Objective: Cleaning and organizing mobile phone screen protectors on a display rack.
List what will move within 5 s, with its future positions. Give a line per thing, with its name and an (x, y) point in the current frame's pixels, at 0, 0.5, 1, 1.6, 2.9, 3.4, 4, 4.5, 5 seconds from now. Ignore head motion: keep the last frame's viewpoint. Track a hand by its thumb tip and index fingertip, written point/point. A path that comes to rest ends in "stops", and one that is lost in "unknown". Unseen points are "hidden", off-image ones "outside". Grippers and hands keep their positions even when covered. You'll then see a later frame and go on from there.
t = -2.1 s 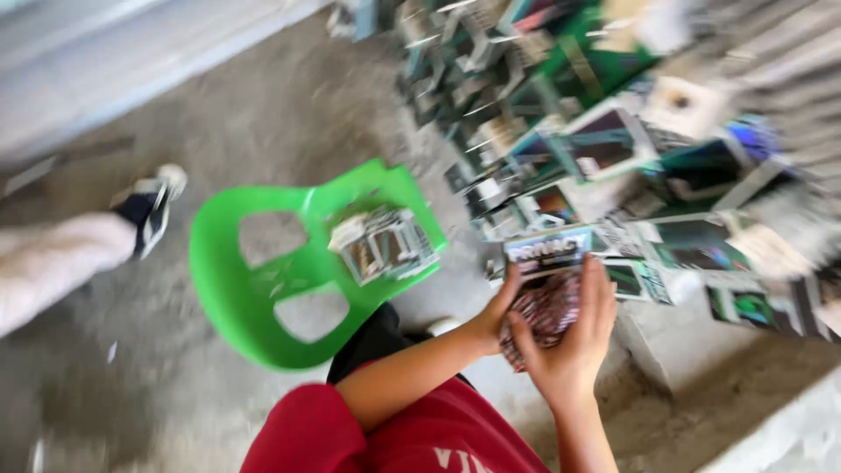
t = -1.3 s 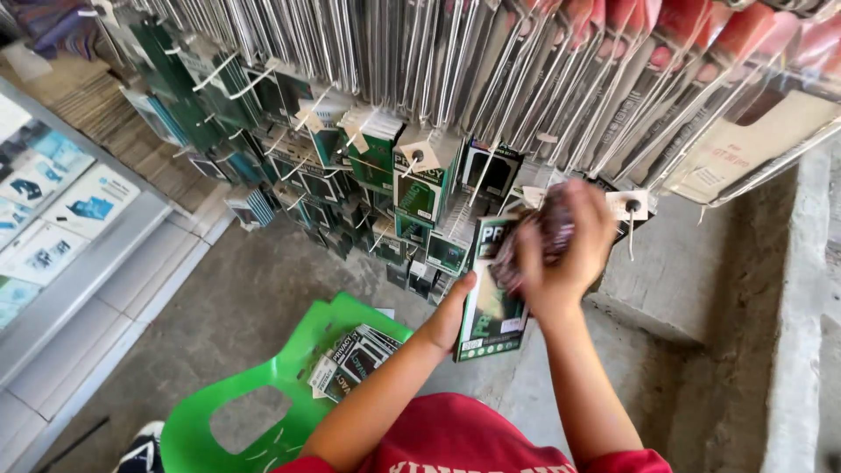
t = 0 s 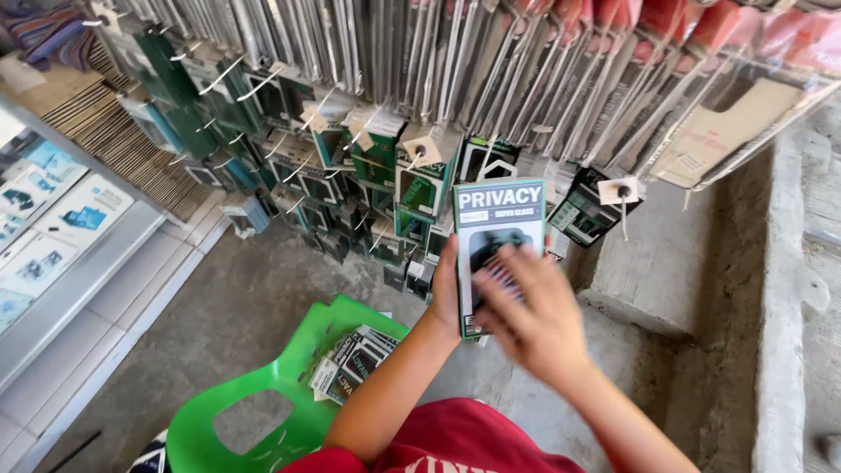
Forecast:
red checkered cloth: (499, 279) (483, 279) (477, 317) (637, 330) (710, 382) (694, 374) (611, 376) (514, 271) (499, 252)
Privacy Super Glass screen protector pack: (501, 256) (453, 267) (493, 248) (601, 308) (710, 286) (706, 273) (639, 272) (481, 242) (458, 213)
left hand: (458, 238)/(497, 241) (423, 227)/(480, 232) (462, 238)/(516, 210) (541, 305)/(570, 311) (582, 348)/(619, 324) (595, 340)/(631, 319) (560, 314)/(584, 289) (467, 246)/(446, 204) (462, 214)/(444, 169)
right hand: (478, 310)/(482, 270) (462, 297)/(453, 270) (454, 335)/(448, 310) (589, 345)/(607, 317) (691, 383)/(723, 360) (679, 377)/(695, 359) (604, 376)/(624, 353) (495, 276)/(522, 224) (480, 255)/(499, 204)

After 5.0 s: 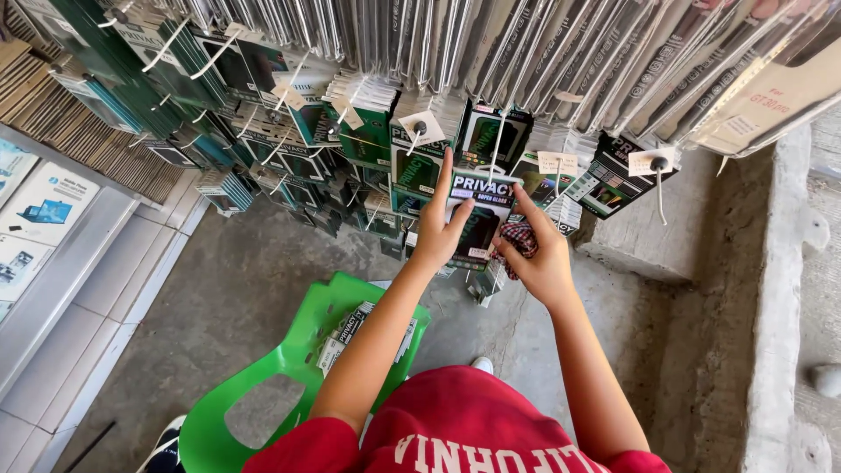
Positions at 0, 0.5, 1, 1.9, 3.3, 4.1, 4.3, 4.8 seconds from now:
red checkered cloth: (516, 240) (502, 235) (486, 197) (433, 379) (427, 371) (600, 363) (582, 427) (641, 382)
Privacy Super Glass screen protector pack: (478, 217) (486, 177) (490, 146) hidden (503, 151) stops
black Privacy screen protector pack: (357, 326) (357, 326) (357, 326) (357, 326) (408, 297) (556, 315) (560, 311) (596, 320)
left hand: (472, 199)/(449, 149) (467, 201)/(476, 162) (469, 169)/(492, 128) (401, 377)/(391, 359) (388, 345)/(395, 273) (565, 362)/(590, 295) (573, 306)/(568, 262) (586, 346)/(628, 317)
right hand: (494, 244)/(515, 187) (493, 231)/(507, 184) (489, 185)/(505, 134) (419, 369)/(413, 343) (430, 378)/(426, 339) (583, 376)/(601, 330) (577, 420)/(586, 397) (587, 380)/(592, 354)

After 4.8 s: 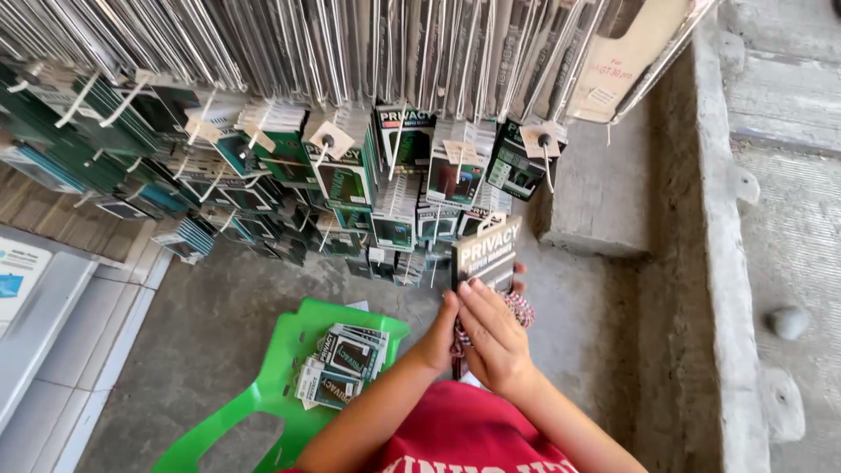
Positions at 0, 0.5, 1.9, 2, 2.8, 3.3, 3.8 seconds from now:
red checkered cloth: (507, 315) (466, 330) (578, 329) (571, 329) (545, 344) (572, 333) (596, 333)
black Privacy screen protector pack: (486, 273) (451, 261) (484, 300) (481, 299) (481, 292) (488, 290) (496, 287)
left hand: (453, 291)/(499, 262) (456, 302)/(454, 233) (480, 313)/(501, 297) (481, 310)/(500, 296) (489, 306)/(503, 288) (487, 292)/(517, 290) (490, 293)/(521, 289)
right hand: (464, 325)/(458, 298) (464, 329)/(460, 290) (562, 310)/(575, 297) (556, 314)/(569, 303) (526, 342)/(533, 332) (559, 302)/(574, 312) (570, 311)/(605, 330)

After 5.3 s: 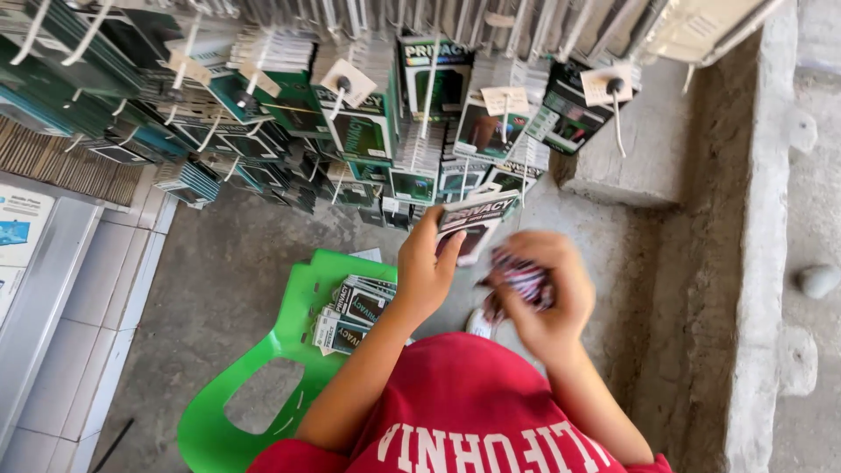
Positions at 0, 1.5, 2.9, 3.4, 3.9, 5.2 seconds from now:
red checkered cloth: (518, 284) (457, 173) (468, 318) (421, 334) (402, 314) (707, 273)
black Privacy screen protector pack: (470, 230) (421, 117) hidden hidden hidden (663, 27)
dark Privacy Super screen protector pack: (363, 305) (363, 305) (363, 305) (369, 322) (354, 272) (779, 212)
left hand: (459, 231)/(458, 213) (409, 124)/(418, 76) (413, 355)/(409, 356) (408, 337)/(398, 342) (394, 300)/(399, 286) (629, 260)/(668, 248)
right hand: (487, 268)/(509, 248) (458, 168)/(455, 117) (452, 306)/(437, 300) (412, 324)/(399, 309) (403, 312)/(392, 290) (731, 277)/(756, 242)

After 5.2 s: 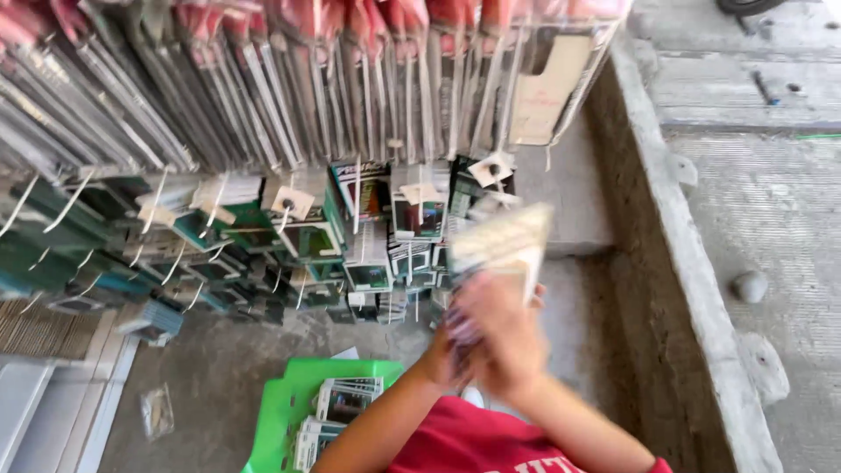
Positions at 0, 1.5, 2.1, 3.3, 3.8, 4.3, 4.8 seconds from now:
red checkered cloth: (465, 322) (550, 262) (532, 364) (568, 326) (555, 337) (557, 347) (479, 400)
dark Privacy Super screen protector pack: (499, 269) (499, 287) (475, 300) (464, 313) (460, 312) (461, 310) (429, 312)
left hand: (451, 320)/(485, 303) (480, 324)/(511, 292) (463, 329)/(454, 290) (453, 342)/(471, 317) (453, 343)/(469, 317) (458, 333)/(472, 312) (422, 328)/(444, 311)
right hand: (481, 320)/(485, 293) (551, 249)/(574, 217) (502, 366)/(529, 330) (545, 310)/(562, 306) (538, 333)/(554, 318) (532, 336)/(544, 334) (460, 385)/(465, 374)

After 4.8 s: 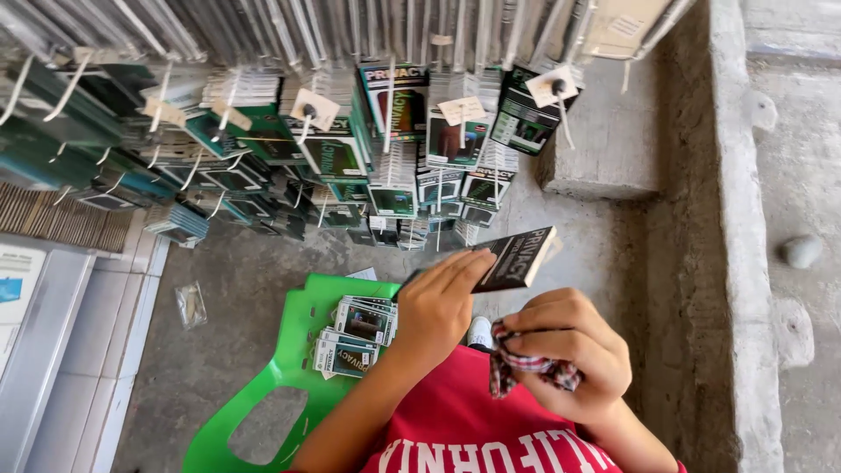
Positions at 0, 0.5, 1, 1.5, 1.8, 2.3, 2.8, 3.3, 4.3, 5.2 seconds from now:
red checkered cloth: (528, 365) (460, 252) (445, 205) (421, 149) (448, 241) (477, 342) (415, 336) (410, 339) (377, 276) (565, 180)
dark Privacy Super screen protector pack: (493, 267) (426, 235) (421, 178) (406, 117) (418, 109) hidden hidden hidden (441, 97) (441, 97)
white privacy glass screen protector pack: (364, 322) (364, 322) (364, 322) (364, 322) (364, 322) (364, 322) (353, 339) (357, 344) (352, 244) (542, 200)
left hand: (467, 271)/(495, 256) (406, 236)/(368, 191) (401, 178)/(365, 129) (384, 143)/(375, 82) (389, 143)/(388, 90) (404, 397)/(395, 392) (387, 348)/(378, 354) (385, 347)/(392, 352) (329, 260)/(367, 226) (493, 157)/(536, 154)
right hand: (508, 346)/(515, 334) (446, 249)/(452, 188) (428, 192)/(427, 145) (421, 153)/(416, 93) (416, 156)/(421, 90) (456, 344)/(439, 333) (393, 334)/(383, 316) (393, 336)/(385, 320) (394, 278)/(373, 250) (546, 163)/(543, 131)

